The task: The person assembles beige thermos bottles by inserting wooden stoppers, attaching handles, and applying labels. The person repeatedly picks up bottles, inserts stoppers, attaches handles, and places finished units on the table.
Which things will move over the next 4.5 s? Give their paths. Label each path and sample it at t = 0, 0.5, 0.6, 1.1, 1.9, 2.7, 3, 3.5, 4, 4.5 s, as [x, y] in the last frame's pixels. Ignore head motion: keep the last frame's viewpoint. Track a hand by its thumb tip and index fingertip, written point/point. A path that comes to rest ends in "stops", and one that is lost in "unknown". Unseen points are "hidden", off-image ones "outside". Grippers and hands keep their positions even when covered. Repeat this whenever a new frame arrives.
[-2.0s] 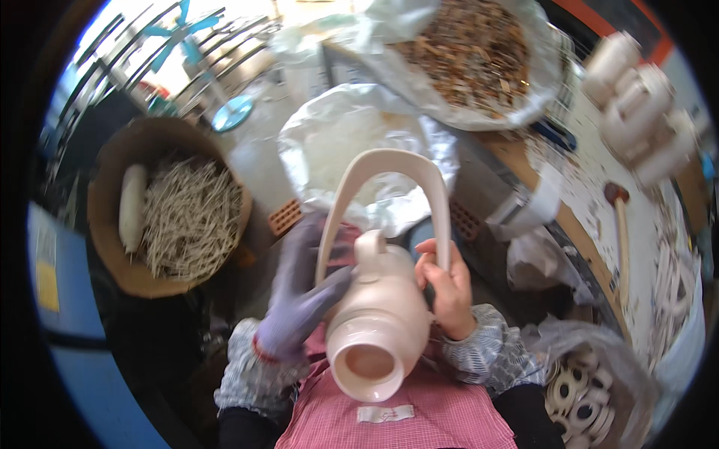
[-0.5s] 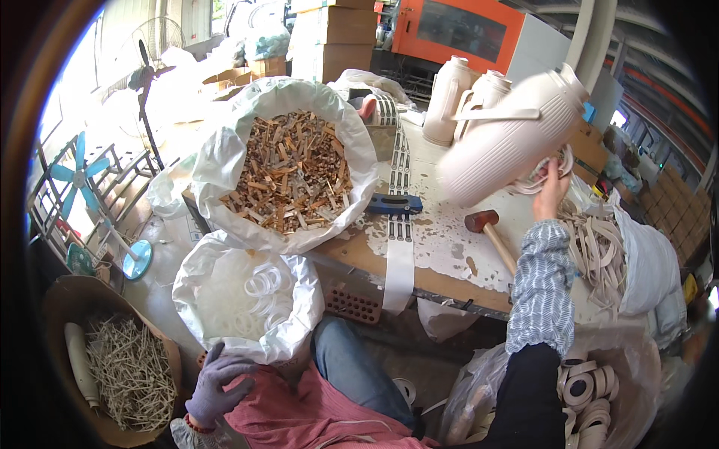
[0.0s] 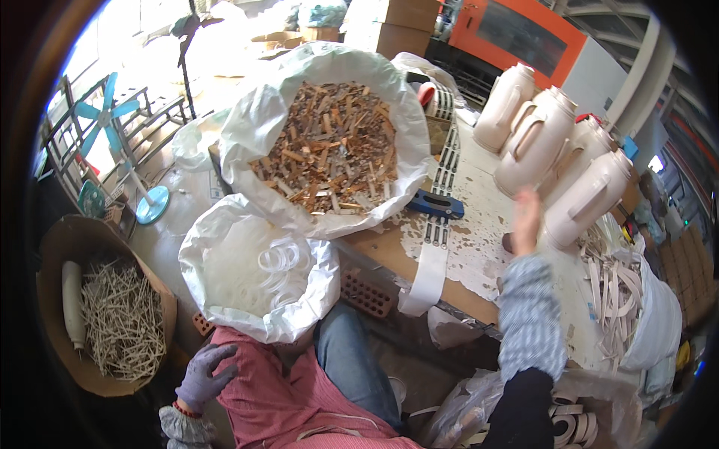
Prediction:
beige thermos bottle: hidden hidden hidden outside outside [155, 386] [189, 343] [286, 330] [292, 327] [289, 359]
long white strip of labels: [436, 230] [430, 272] [428, 290] [457, 260] [446, 256] [444, 243] [435, 249] [435, 249] [436, 249] [441, 260]
left hand: [236, 371]/[233, 350] [207, 397]/[204, 387] [190, 415]/[185, 408] outside outside [123, 409]/[115, 404] [153, 305]/[138, 285] [270, 264]/[275, 262] [275, 257]/[279, 257] [268, 261]/[262, 262]
right hand: [516, 205]/[522, 199] [439, 259]/[440, 244] [453, 262]/[454, 248] [474, 217]/[476, 209] [459, 218]/[460, 215] [448, 228]/[464, 186] [452, 234]/[464, 190] [456, 147]/[474, 141] [453, 135]/[472, 114] [387, 328]/[393, 322]

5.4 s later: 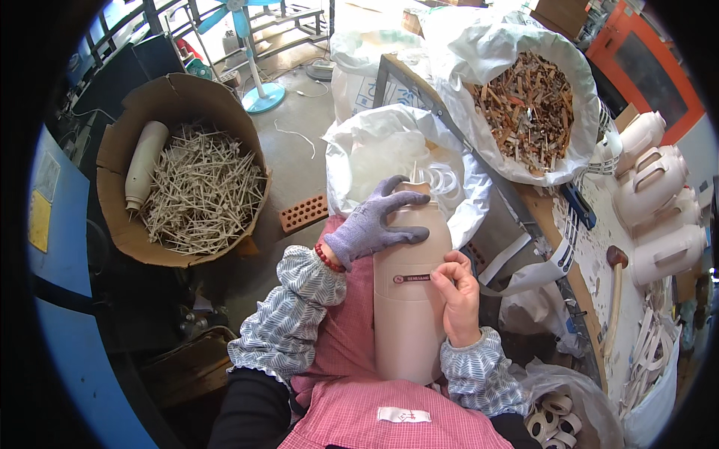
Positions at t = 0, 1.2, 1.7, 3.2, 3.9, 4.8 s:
beige thermos bottle: [411, 286] [422, 293] [344, 248] [461, 213] [447, 219] [453, 221]
left hand: [421, 240]/[423, 200] [439, 225]/[431, 180] [273, 185]/[272, 149] [503, 251]/[544, 208] [486, 268]/[524, 205] [492, 267]/[531, 204]
right hand: [432, 275]/[433, 276] [437, 279]/[459, 253] [386, 292]/[403, 267] [561, 238]/[562, 203] [488, 246]/[483, 239] [498, 250]/[500, 246]

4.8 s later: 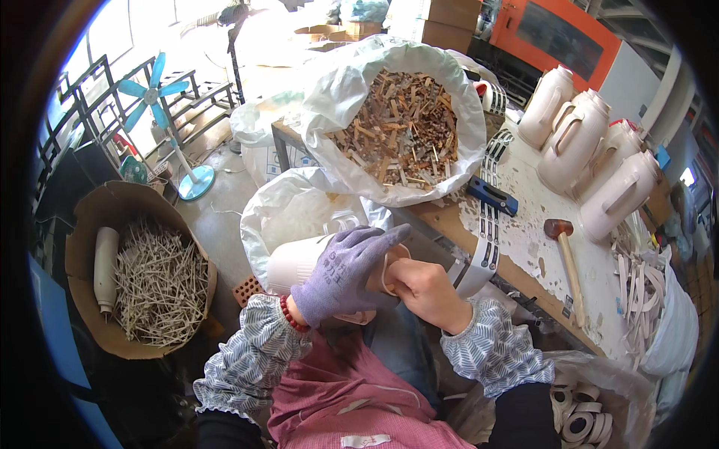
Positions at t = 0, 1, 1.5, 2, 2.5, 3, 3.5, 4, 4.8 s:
beige thermos bottle: [331, 269] [280, 274] [328, 366] [353, 378] [354, 380] [348, 365] [320, 360] [319, 363] [419, 330]
small copper trim strip: hidden hidden [436, 185] [339, 330] [340, 332] hidden hidden hidden [444, 291]
small copper trim strip: hidden hidden hidden hidden hidden hidden [336, 362] [319, 391] hidden
left hand: [390, 297]/[401, 228] [311, 321]/[263, 224] [261, 369]/[264, 330] [334, 347]/[340, 327] [334, 342]/[336, 334] [328, 358]/[327, 337] [314, 402]/[308, 371] [315, 405]/[302, 379] [338, 277]/[344, 270]
right hand: [391, 280]/[390, 275] [439, 207]/[433, 198] [438, 192]/[441, 185] [357, 329]/[353, 323] [356, 337]/[349, 326] [396, 167]/[388, 162] [348, 360]/[342, 353] [334, 398]/[333, 390] [477, 276]/[477, 262]

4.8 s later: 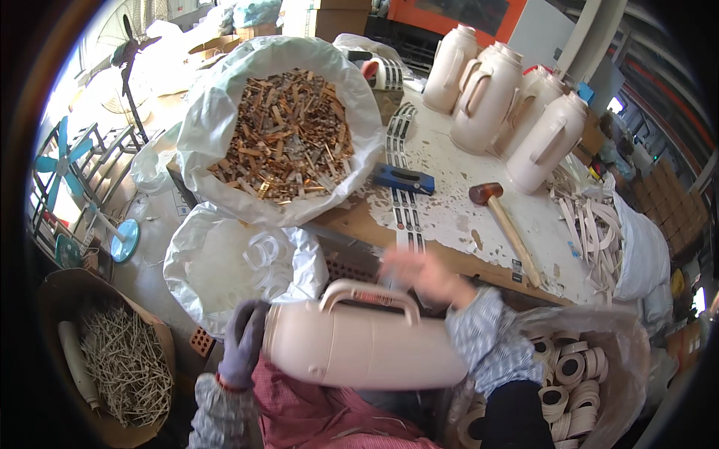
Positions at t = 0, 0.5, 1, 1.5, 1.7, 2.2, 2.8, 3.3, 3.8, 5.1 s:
beige thermos bottle: [362, 346] [419, 295] [410, 294] [375, 308] [345, 307] [309, 316] [289, 399] outside [377, 387] [369, 421]
wooden-handled mallet: [503, 222] [463, 205] [469, 218] [503, 224] stops
small copper trim strip: [374, 299] [417, 240] [408, 235] [357, 237] [302, 241] [249, 262] hidden hidden hidden hidden
round beige base cap: hidden hidden hidden hidden hidden [466, 325] [356, 361] hidden hidden hidden
left hand: [262, 318]/[266, 307] [318, 260]/[327, 234] [306, 266]/[317, 225] [277, 281]/[277, 256] [246, 314]/[243, 289] [196, 331]/[215, 325] [188, 362]/[190, 346] outside [282, 391]/[272, 371] [315, 341]/[312, 331]
right hand: [405, 273]/[402, 258] [456, 225]/[465, 218] [479, 236]/[483, 237] [508, 363]/[509, 357] [509, 359]/[510, 357] [466, 352]/[482, 313] [358, 415]/[356, 394] [314, 349]/[310, 355] [573, 234]/[565, 231] [412, 325]/[385, 316]

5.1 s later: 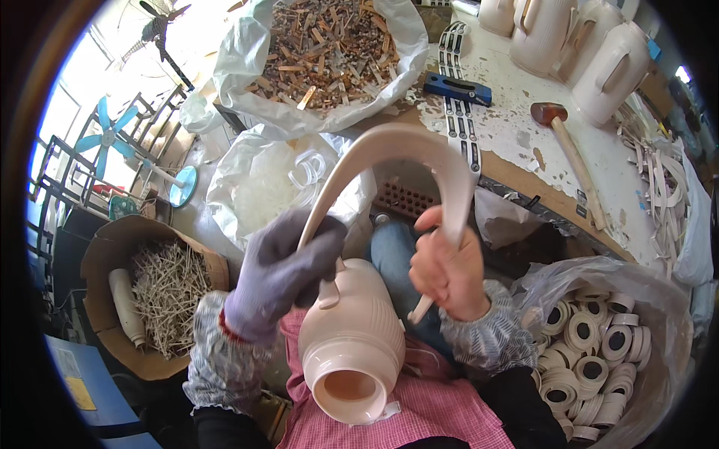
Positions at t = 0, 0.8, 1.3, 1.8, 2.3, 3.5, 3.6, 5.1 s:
beige thermos bottle: [352, 335] [387, 332] [364, 343] [501, 61] [558, 37] stops
beige thermos bottle: hidden hidden hidden hidden hidden [320, 443] [309, 439] [320, 297]
beige U-shaped carry handle: [399, 143] [280, 234] [277, 225] [485, 112] [553, 29] hidden hidden [552, 27]
left hand: [330, 238]/[333, 230] [299, 315]/[311, 321] [281, 321]/[288, 312] [262, 265]/[269, 245] [271, 291]/[242, 246] [316, 436]/[311, 437] [309, 434]/[304, 437] [300, 273]/[290, 227]
right hand: [446, 227]/[417, 215] [383, 293]/[373, 280] [379, 281]/[353, 271] [558, 51]/[555, 47] [544, 35]/[563, 34] [485, 128]/[482, 122] [469, 133]/[464, 127] [332, 293]/[339, 288]

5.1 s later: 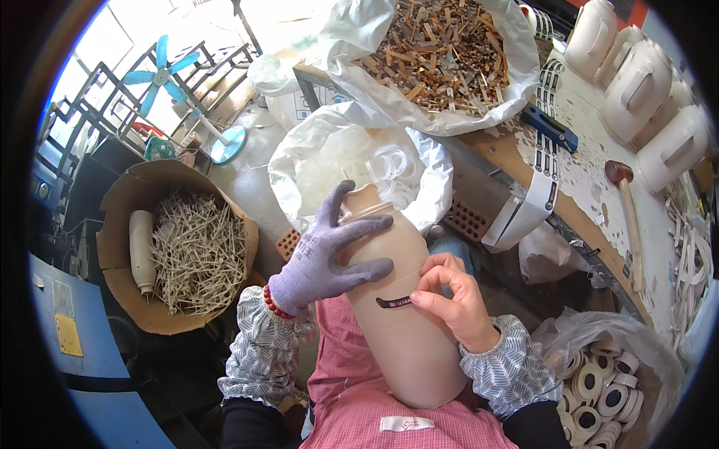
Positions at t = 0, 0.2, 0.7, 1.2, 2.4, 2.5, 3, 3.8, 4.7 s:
beige thermos bottle: [399, 303] [395, 307] [395, 322] [398, 333] [245, 283] [247, 284] [99, 252] [413, 225] [395, 241]
small dark label sticker: [394, 302] [391, 301] [397, 310] [405, 328] hidden hidden hidden hidden hidden
translucent white sealing ring: hidden hidden hidden hidden [379, 171] [385, 171] [487, 211] hidden hidden
left hand: [382, 274]/[383, 224] [381, 298]/[380, 226] [377, 321]/[376, 239] [360, 289]/[323, 249] [181, 288]/[179, 283] [178, 286]/[177, 283] [94, 255]/[75, 249] [475, 265]/[493, 179] [423, 289]/[398, 217]
right hand: [413, 302]/[419, 297] [409, 299]/[416, 295] [412, 302]/[417, 293] [414, 295]/[423, 252] [385, 172]/[382, 170] [392, 172]/[384, 167] [476, 212]/[477, 217] [471, 242]/[470, 237] [483, 216]/[469, 205]

